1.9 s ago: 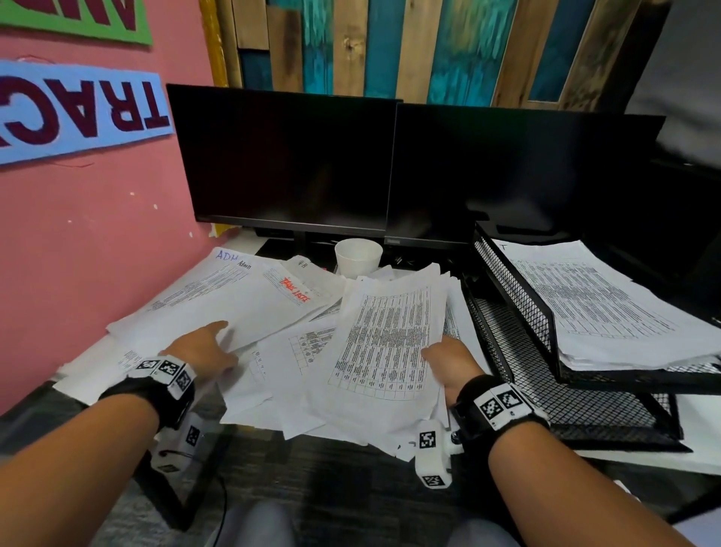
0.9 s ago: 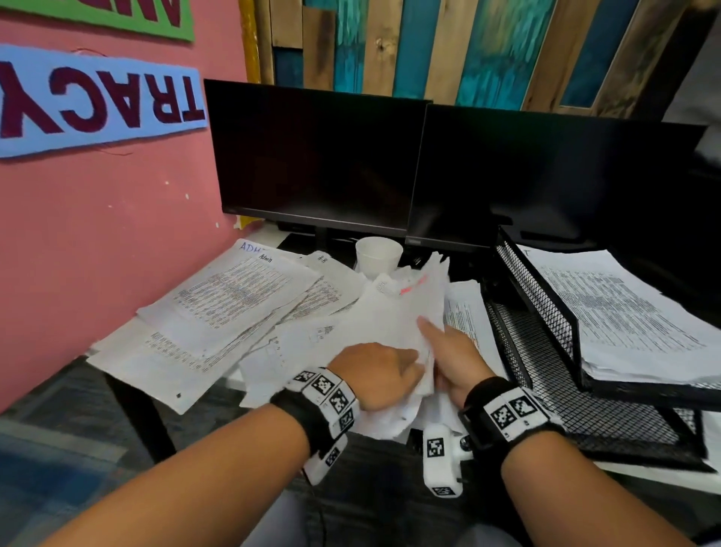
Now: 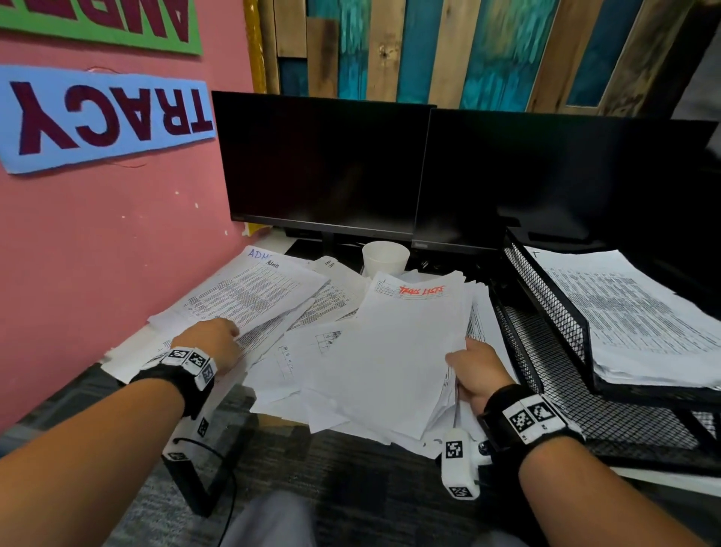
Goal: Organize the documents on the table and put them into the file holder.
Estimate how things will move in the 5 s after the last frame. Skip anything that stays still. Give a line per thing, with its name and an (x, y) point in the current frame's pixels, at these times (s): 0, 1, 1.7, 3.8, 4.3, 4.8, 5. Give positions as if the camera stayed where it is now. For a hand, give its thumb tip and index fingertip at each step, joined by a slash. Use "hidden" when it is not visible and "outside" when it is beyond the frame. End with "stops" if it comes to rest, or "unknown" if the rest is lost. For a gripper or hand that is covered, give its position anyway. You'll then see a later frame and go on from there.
paper stack headed Admin: (397, 355) (417, 336) (400, 210) (638, 261) (630, 299) (633, 307) (633, 307)
left hand: (227, 346)/(235, 339) (426, 393)/(437, 367) (334, 250)/(342, 233) (328, 403)/(321, 381) unknown
right hand: (452, 365)/(435, 348) (456, 364)/(443, 346) (444, 265)/(454, 239) (702, 320)/(686, 289) (702, 350)/(680, 317) (665, 250)/(665, 217) (494, 311)/(501, 290)

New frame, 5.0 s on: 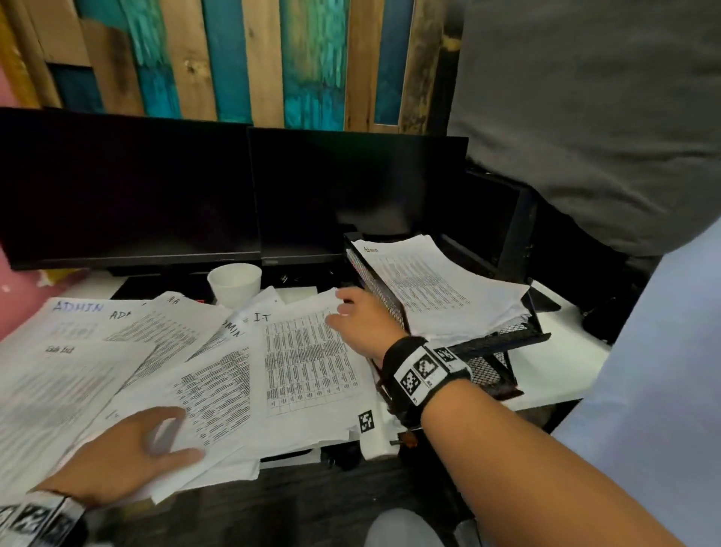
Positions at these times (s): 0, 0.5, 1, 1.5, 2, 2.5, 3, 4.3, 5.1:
paper stack headed H.R: (310, 361) (284, 367) (294, 341) (293, 370) (298, 360) (302, 357) (293, 375) (294, 365) (274, 378)
left hand: (203, 459)/(192, 417) (202, 480)/(189, 391) (185, 481)/(200, 425) (190, 498)/(197, 421) (183, 440)/(158, 474) outside (247, 370)/(270, 360) (115, 356)/(125, 368) (221, 387)/(226, 382)
right hand: (330, 315)/(336, 293) (328, 355)/(342, 324) (352, 330)/(344, 322) (330, 357)/(324, 347) (348, 363)/(346, 350) (352, 365)/(340, 356) (316, 349)/(315, 358) (354, 362)/(334, 357) (312, 357)/(310, 358)

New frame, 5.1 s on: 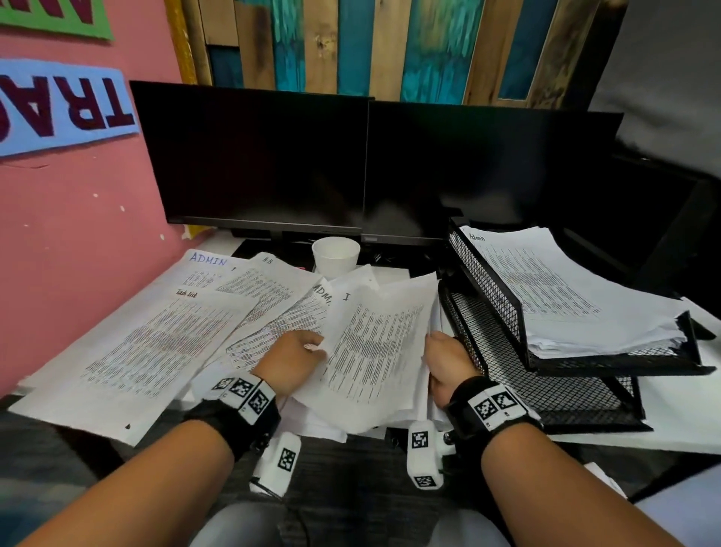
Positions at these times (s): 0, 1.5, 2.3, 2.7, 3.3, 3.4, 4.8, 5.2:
paper stack headed H.R: (372, 352) (340, 361) (358, 357) (351, 358) (349, 359) (347, 358) (330, 260) (322, 275)
sheet headed Task list: (152, 352) (161, 330) (355, 353) (350, 358) (345, 359) (343, 359) hidden hidden
left hand: (322, 350)/(327, 346) (167, 349)/(176, 347) (370, 359)/(392, 362) (239, 361)/(261, 348) (242, 323)/(270, 314) (278, 334)/(308, 328) (284, 255)/(290, 238) (266, 228)/(279, 219)
right hand: (409, 339)/(405, 340) (386, 358)/(384, 350) (396, 350)/(388, 347) (394, 359)/(403, 344) (385, 362)/(401, 342) (389, 349)/(395, 348) (392, 274)/(387, 254) (387, 275)/(392, 246)

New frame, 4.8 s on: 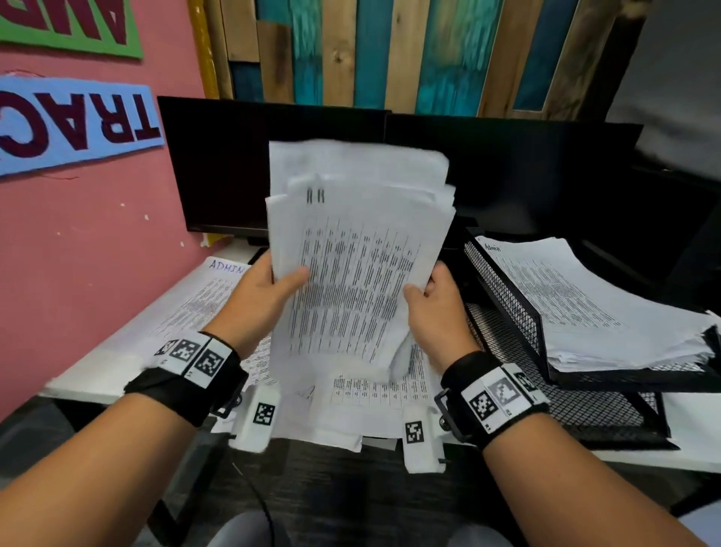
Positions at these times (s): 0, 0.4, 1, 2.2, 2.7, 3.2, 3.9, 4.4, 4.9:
paper stack headed H.R: (351, 271) (343, 284) (317, 257) (542, 369) (564, 385) (561, 394) stops
stack of task list and IT papers: hidden hidden hidden (381, 379) (381, 379) (381, 379) (389, 374) (442, 253) (414, 289)
sheet headed ADMIN: hidden hidden hidden (298, 340) (298, 340) (298, 340) (296, 341) (292, 340) (280, 301)
left hand: (304, 264)/(309, 248) (287, 238)/(299, 229) (298, 299)/(298, 310) unknown
right hand: (410, 284)/(405, 264) (404, 285)/(410, 256) (383, 325)/(420, 314) (584, 402)/(574, 400) (576, 381)/(570, 376) (540, 396)/(543, 385) (421, 360)/(431, 357) (483, 275)/(474, 256) (449, 322)/(438, 296)

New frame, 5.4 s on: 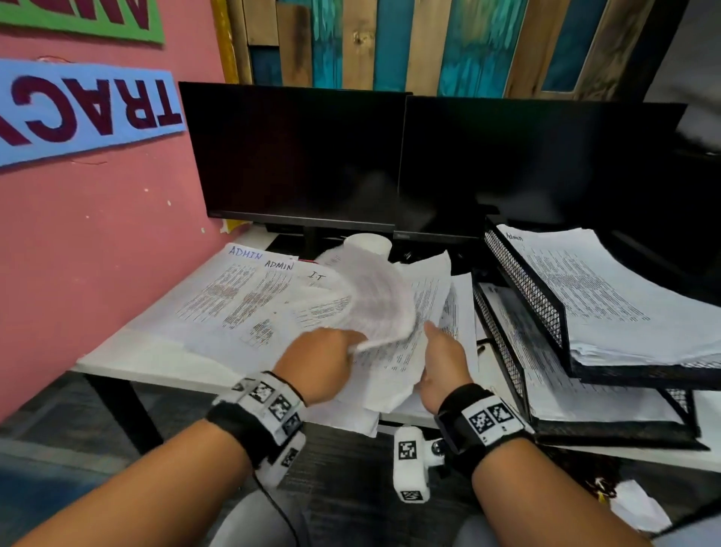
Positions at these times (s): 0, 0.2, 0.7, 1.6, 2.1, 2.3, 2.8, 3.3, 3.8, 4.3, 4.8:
stack of task list and IT papers: (406, 333) (403, 318) (426, 331) (409, 341) (418, 337) (413, 336) (359, 328) (317, 335) (322, 333) (309, 336) (319, 350)
sheet headed ADMIN: (366, 299) (400, 311) (426, 327) (409, 339) hidden hidden hidden hidden hidden hidden hidden
sheet headed I.T: hidden hidden hidden hidden hidden hidden (451, 310) (414, 339) (409, 333) (410, 241) (380, 275)
left hand: (345, 346)/(365, 352) (406, 380)/(417, 355) (333, 380)/(321, 327) (283, 284)/(291, 279) (424, 378)/(421, 373) (385, 344)/(374, 340) (308, 342)/(314, 329) (271, 350)/(281, 342) stops
right hand: (423, 329)/(409, 330) (415, 345)/(409, 328) (473, 353)/(457, 338) (460, 358)/(444, 332) (439, 339)/(437, 336) (447, 351)/(432, 322) (427, 337)/(414, 322) (456, 330)/(452, 318) (437, 342)/(444, 348) (464, 261)/(455, 249) (426, 300)/(416, 289)

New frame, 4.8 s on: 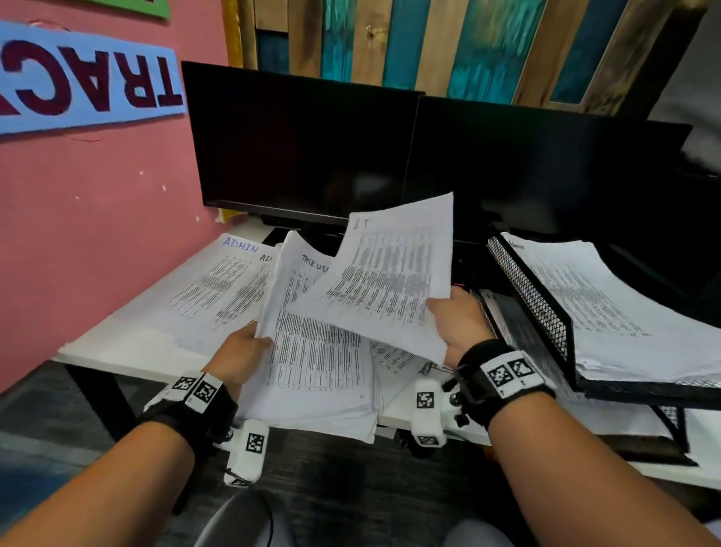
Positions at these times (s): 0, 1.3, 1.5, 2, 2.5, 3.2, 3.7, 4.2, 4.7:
stack of task list and IT papers: (315, 350) (320, 334) (320, 335) (321, 358) (335, 340) (349, 220) (343, 269) (342, 264) (459, 315)
sheet headed I.T: (385, 276) (320, 331) (320, 330) (321, 358) hidden hidden hidden hidden hidden
left hand: (267, 344)/(274, 337) (270, 340)/(275, 335) (269, 340)/(276, 336) (270, 338)/(280, 331) (268, 330)/(278, 327) (286, 276)/(291, 256) (302, 309)/(303, 307) (330, 320)/(333, 328) (316, 385)/(316, 375)
right hand: (430, 305)/(421, 293) (410, 337)/(414, 320) (427, 321)/(416, 320) (427, 236)/(418, 221) (392, 348)/(383, 338) (408, 263)/(399, 246) (390, 330)/(398, 312) (386, 335)/(385, 326) (505, 387)/(504, 369)

